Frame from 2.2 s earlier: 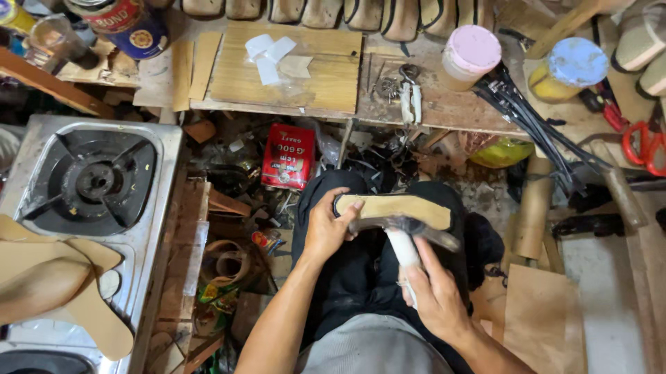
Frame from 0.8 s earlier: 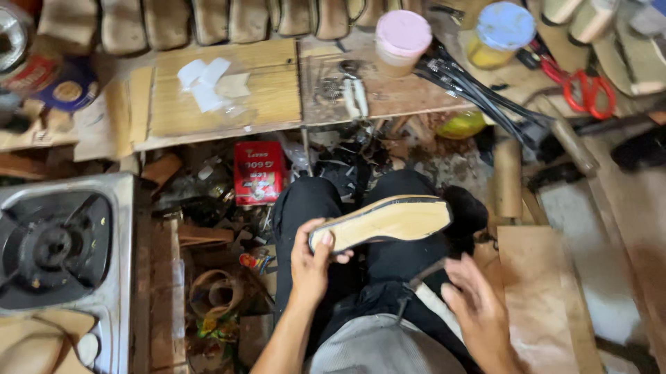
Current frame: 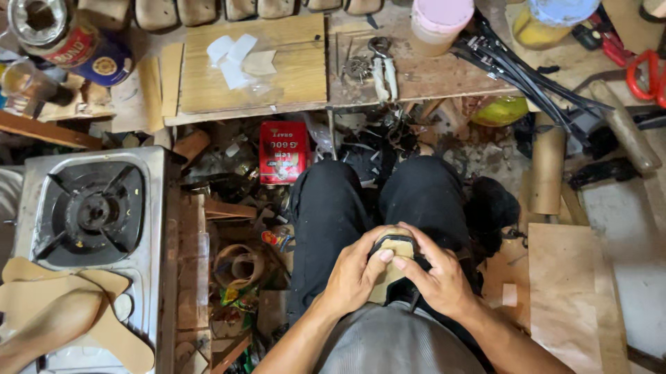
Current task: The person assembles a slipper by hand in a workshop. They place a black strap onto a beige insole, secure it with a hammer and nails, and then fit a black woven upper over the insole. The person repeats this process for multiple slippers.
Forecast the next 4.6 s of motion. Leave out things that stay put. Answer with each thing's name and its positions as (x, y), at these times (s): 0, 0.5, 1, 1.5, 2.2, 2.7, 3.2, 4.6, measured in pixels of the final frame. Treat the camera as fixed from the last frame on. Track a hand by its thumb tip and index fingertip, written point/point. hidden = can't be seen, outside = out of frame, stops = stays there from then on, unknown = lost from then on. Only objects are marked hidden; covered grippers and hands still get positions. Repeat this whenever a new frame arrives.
hammer with white-wrapped handle: (446, 297) (444, 296) (444, 296) (444, 296) (444, 296) (444, 296) (439, 286) (437, 235)
wooden shoe last with beige insole: (389, 265) (353, 248) (345, 243) (350, 241) (387, 241) (390, 245) (390, 240) (392, 247)
left hand: (388, 250)/(395, 230) (332, 213)/(341, 203) (327, 210)/(335, 199) (333, 207)/(340, 197) (399, 199)/(397, 194) (402, 216)/(401, 204) (398, 213)/(398, 209) (404, 230)/(393, 205)
right hand: (398, 259)/(403, 224) (397, 132)/(398, 119) (356, 80)/(350, 67) (358, 54)/(357, 53) (415, 205)/(413, 208) (408, 212)/(407, 209) (428, 293)/(428, 256) (437, 245)/(440, 240)

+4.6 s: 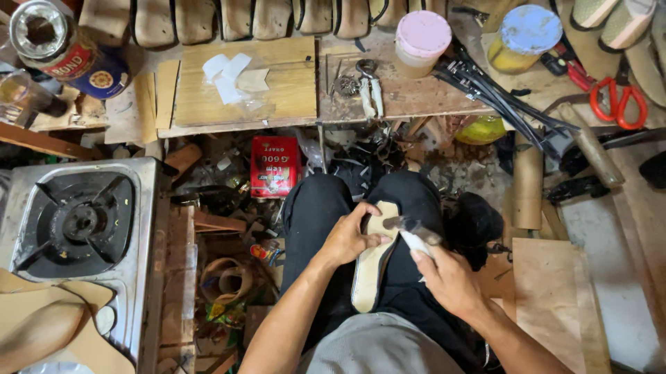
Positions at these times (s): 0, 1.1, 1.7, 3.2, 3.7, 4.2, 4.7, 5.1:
hammer with white-wrapped handle: (418, 245) (298, 93) (317, 94) stops
wooden shoe last with beige insole: (375, 257) (339, 232) (364, 177) (458, 8) stops
left hand: (387, 240)/(376, 216) (342, 234)/(324, 196) (361, 152)/(333, 118) (249, 58)/(246, 52) (251, 62)/(248, 57) (250, 60)/(248, 56) (255, 54)/(253, 48) (256, 54)/(256, 48)
right hand: (417, 254)/(420, 250) (294, 122)/(288, 106) (385, 181)/(394, 133) (438, 16)/(439, 13) (334, 242)/(331, 238) (315, 198)/(313, 196) (319, 132)/(321, 130) (328, 139)/(329, 138)

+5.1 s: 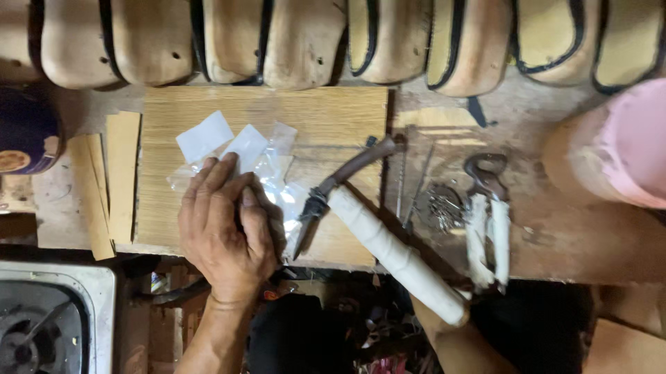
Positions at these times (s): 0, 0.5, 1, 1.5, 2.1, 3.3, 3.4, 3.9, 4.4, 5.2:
left hand: (245, 194)/(246, 175) (225, 233)/(221, 211) (221, 251)/(215, 231) (220, 260)/(216, 238) (218, 264)/(207, 240) outside outside unknown
right hand: (373, 215)/(374, 211) (378, 309)/(375, 297) outside/(470, 362) (515, 369)/(515, 354) outside/(504, 359) outside outside outside outside outside

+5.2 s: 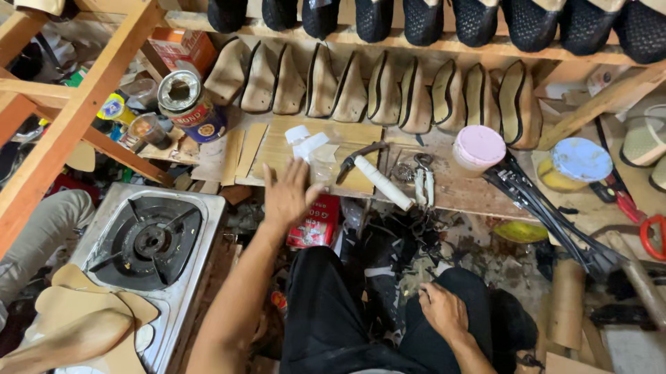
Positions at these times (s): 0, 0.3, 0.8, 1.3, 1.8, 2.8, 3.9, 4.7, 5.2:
hammer with white-wrapped handle: (377, 178) (377, 178) (377, 178) (375, 176) (410, 154) (402, 168) stops
left hand: (323, 185)/(304, 161) (337, 176)/(341, 153) (341, 212)/(338, 186) (353, 283)/(347, 274) (351, 284)/(347, 276) (370, 318)/(368, 302) (394, 294)/(395, 280) (434, 326)/(439, 309) (386, 344)/(394, 326)
right hand: (421, 290)/(423, 285) (420, 292)/(422, 287) (420, 287)/(421, 282) (392, 204)/(394, 186) (418, 179)/(410, 164) (441, 348)/(445, 331) (420, 334)/(423, 320) (485, 346)/(486, 331) (442, 335)/(447, 320)

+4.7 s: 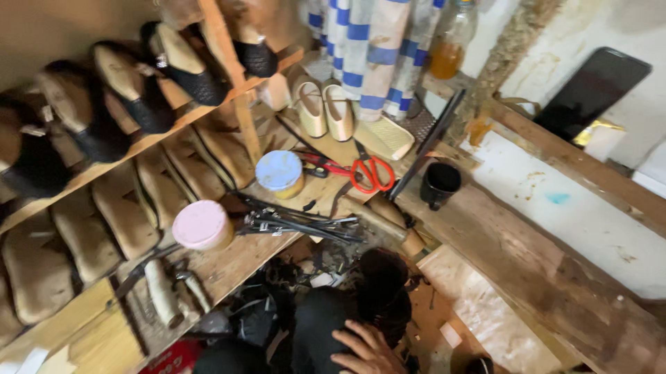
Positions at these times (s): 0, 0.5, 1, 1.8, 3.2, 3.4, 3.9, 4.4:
stack of black woven uppers: (383, 289) (383, 289) (383, 289) (381, 283) (389, 332) outside outside (332, 229)
left hand: outside/(310, 355) outside outside (324, 337)/(322, 332) outside/(306, 350) outside outside outside
right hand: (339, 372)/(333, 356) outside outside (353, 304)/(361, 283) (442, 347)/(423, 335) outside outside (337, 323)/(336, 302)

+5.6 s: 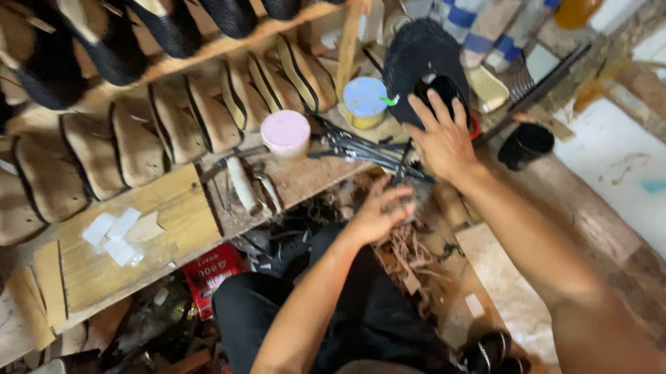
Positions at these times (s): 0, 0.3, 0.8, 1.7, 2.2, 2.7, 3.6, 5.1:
stack of black woven uppers: (427, 75) (428, 79) (432, 101) (420, 88) (420, 88) (420, 88) (415, 82) (426, 90)
single black strap with buckle: (402, 168) (407, 157) (351, 194) (305, 299) stops
bundle of black straps: (361, 149) (361, 149) (361, 149) (358, 146) (342, 143) (356, 152) stops
left hand: (407, 206)/(403, 188) (400, 185)/(407, 181) (315, 225)/(317, 235) (284, 294)/(288, 289) (267, 314)/(270, 310) (231, 324)/(240, 318) (271, 298)/(279, 293) (278, 300)/(285, 296)
right hand: (420, 145)/(407, 127) (424, 135)/(409, 120) (421, 124)/(418, 110) (357, 154)/(349, 128) (343, 152)/(342, 129) (394, 156)/(400, 141) (427, 146)/(433, 126) (432, 135)/(448, 127)

